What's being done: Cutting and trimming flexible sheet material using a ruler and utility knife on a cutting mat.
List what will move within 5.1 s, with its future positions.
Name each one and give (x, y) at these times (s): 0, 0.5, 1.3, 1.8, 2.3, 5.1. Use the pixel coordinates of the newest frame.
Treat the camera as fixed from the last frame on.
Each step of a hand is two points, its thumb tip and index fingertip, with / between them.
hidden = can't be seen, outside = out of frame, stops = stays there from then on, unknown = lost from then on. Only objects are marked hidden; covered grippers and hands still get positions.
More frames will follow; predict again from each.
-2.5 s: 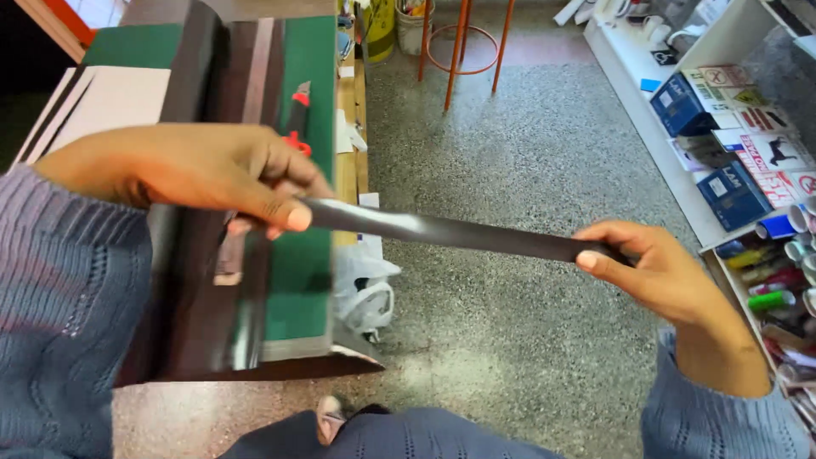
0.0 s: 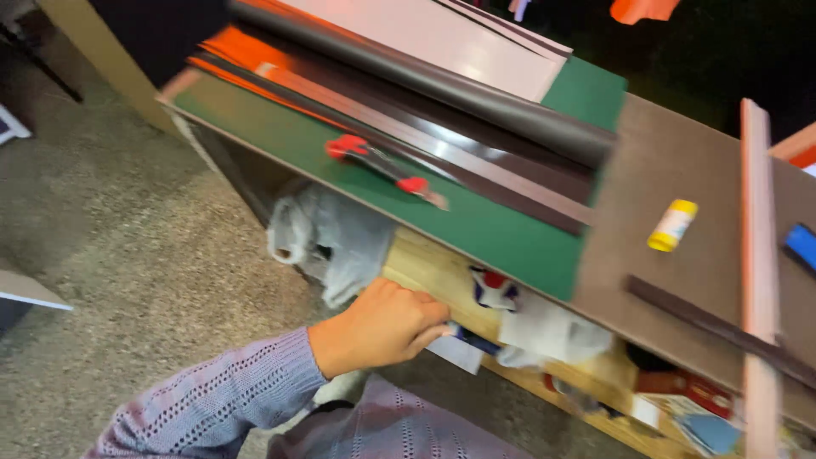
steel ruler: (421, 140) (421, 140) (429, 158) (410, 147) (323, 110) (333, 198)
dark flexible strip: (395, 156) (395, 156) (395, 156) (378, 160) (379, 154) (389, 165)
left hand: (440, 333)/(433, 324) (142, 279)/(144, 278) (244, 93)/(243, 72) (228, 84)/(240, 73) (232, 71)/(240, 71) (215, 80)/(226, 64)
right hand: (696, 395)/(713, 387) (353, 188)/(349, 170) (411, 165)/(424, 143) (402, 139)/(406, 125) (318, 65)/(313, 58) (618, 217)/(622, 218)

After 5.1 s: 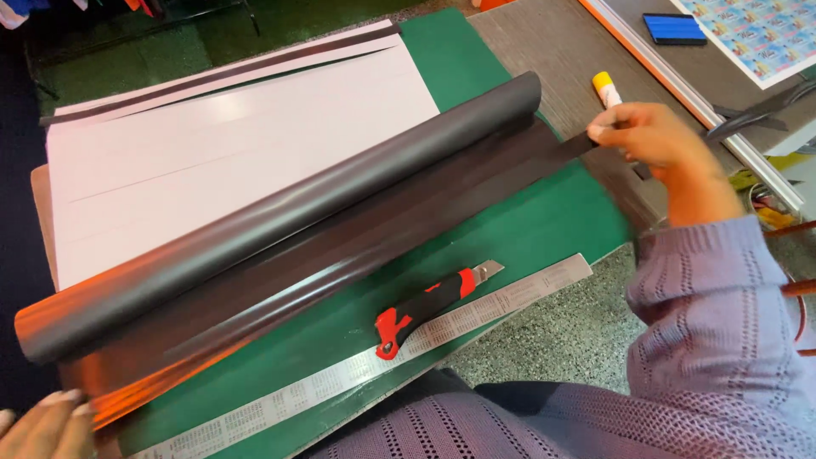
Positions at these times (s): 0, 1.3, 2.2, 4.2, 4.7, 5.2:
steel ruler: (370, 366) (370, 366) (370, 366) (370, 366) (370, 366) (391, 378)
left hand: (103, 437)/(87, 409) (105, 436)/(122, 402) (112, 418)/(143, 375) (140, 433)/(148, 414) outside outside
right hand: (591, 135)/(592, 132) (561, 160)/(570, 158) (560, 182)/(545, 170) unknown

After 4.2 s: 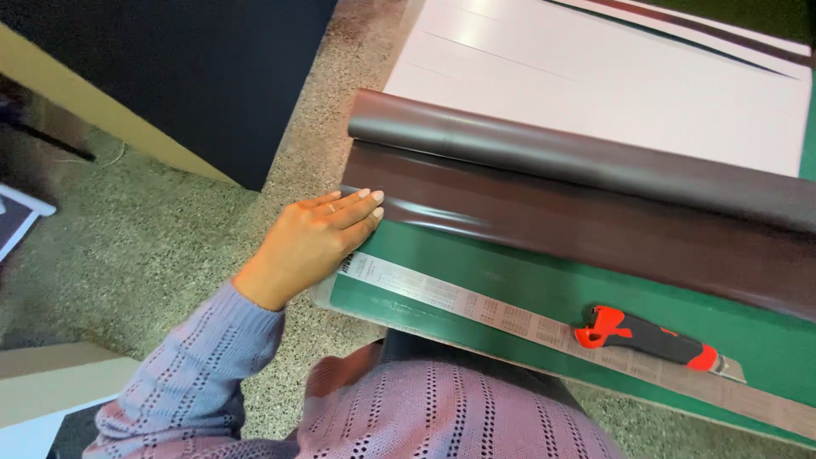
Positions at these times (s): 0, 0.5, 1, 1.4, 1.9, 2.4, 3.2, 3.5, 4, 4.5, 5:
steel ruler: (574, 340) (574, 340) (571, 359) (579, 390) (398, 373) (466, 285) (594, 119) (610, 179) (603, 198) (620, 193) (636, 193)
dark roll of flexible sheet: (587, 191) (587, 191) (587, 191) (587, 191) (587, 191) (587, 191) (587, 191) (587, 191) (566, 225) (579, 210) (586, 201)
left hand: (366, 226)/(376, 218) (346, 266)/(361, 235) (344, 305)/(357, 280) (299, 303)/(333, 303) unknown

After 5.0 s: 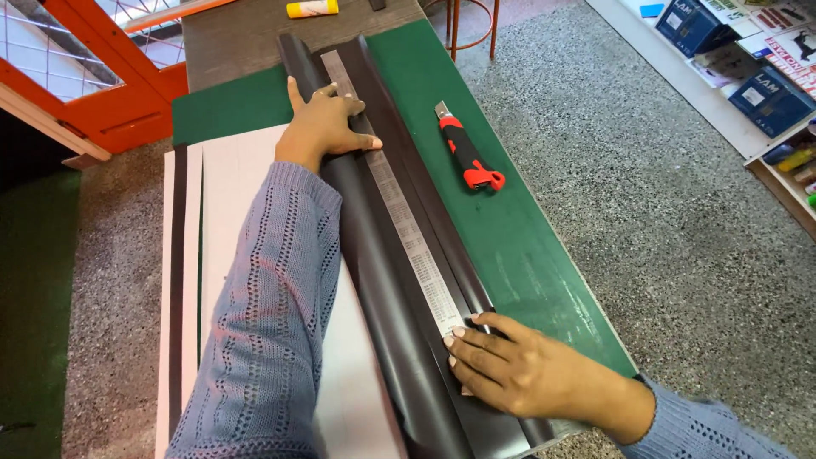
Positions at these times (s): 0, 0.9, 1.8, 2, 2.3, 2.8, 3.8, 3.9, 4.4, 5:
steel ruler: (393, 204) (389, 195) (391, 193) (387, 191) (390, 186) (399, 190) stops
left hand: (380, 145)/(364, 111) (341, 128)/(370, 113) (347, 114)/(345, 92) (352, 106)/(348, 101) (372, 112)/(364, 106) (387, 128)/(366, 102) (388, 136)/(367, 104) (388, 138)/(367, 105) (394, 160)/(368, 104) (397, 161)/(368, 104)
right hand: (456, 384)/(456, 362) (459, 365)/(462, 355) (468, 350)/(476, 346) (464, 323)/(474, 327) (455, 312)/(467, 334) (441, 359)/(482, 338) (439, 360)/(472, 340) (440, 361)/(474, 340) (439, 351)/(479, 359) (442, 348)/(472, 356)

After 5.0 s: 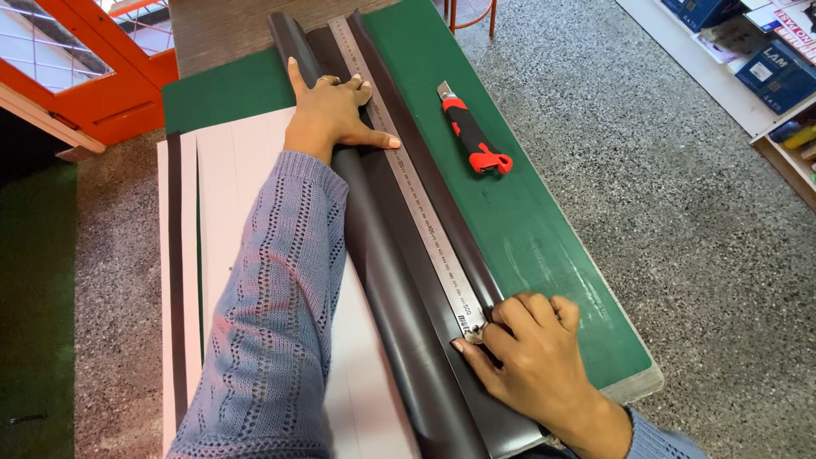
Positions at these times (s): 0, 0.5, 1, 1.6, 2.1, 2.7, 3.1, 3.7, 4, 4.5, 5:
left hand: (403, 145)/(370, 86) (403, 144)/(370, 87) (403, 145)/(369, 87) (404, 144)/(370, 88) (402, 144)/(370, 86) (405, 150)/(364, 118) (410, 156)/(377, 119) (410, 155)/(380, 117) (411, 156)/(381, 120) (411, 162)/(380, 120) (412, 163)/(384, 110)
right hand: (457, 336)/(488, 343) (459, 338)/(462, 326) (463, 335)/(460, 324) (465, 334)/(468, 332) (465, 337)/(459, 319) (522, 302)/(516, 253) (455, 167)/(475, 126) (462, 241)/(466, 204) (465, 242)/(463, 186) (463, 250)/(459, 193) (432, 271)/(414, 228)

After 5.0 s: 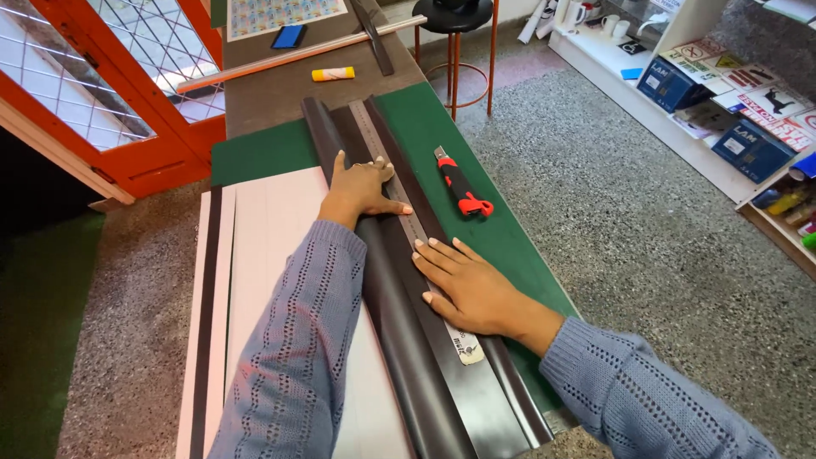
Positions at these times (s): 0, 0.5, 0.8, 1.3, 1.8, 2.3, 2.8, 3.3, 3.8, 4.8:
red and black utility knife: (458, 184) (458, 184) (458, 184) (458, 184) (458, 184) (458, 184) (380, 110) (376, 113) (368, 104) (382, 134)
left hand: (412, 210)/(391, 168) (413, 211)/(393, 167) (413, 210)/(394, 167) (413, 212)/(391, 167) (410, 229)/(389, 169) (412, 232)/(384, 164) (416, 232)/(389, 182) (416, 233)/(391, 187) (414, 234)/(389, 174) (413, 234)/(408, 167)
right hand: (425, 296)/(412, 260) (425, 297)/(411, 260) (424, 299)/(410, 259) (422, 302)/(412, 260) (460, 246)/(455, 235) (447, 204)/(477, 175) (389, 124)/(391, 106) (375, 123)/(378, 109) (370, 105)/(371, 108) (390, 144)/(382, 130)

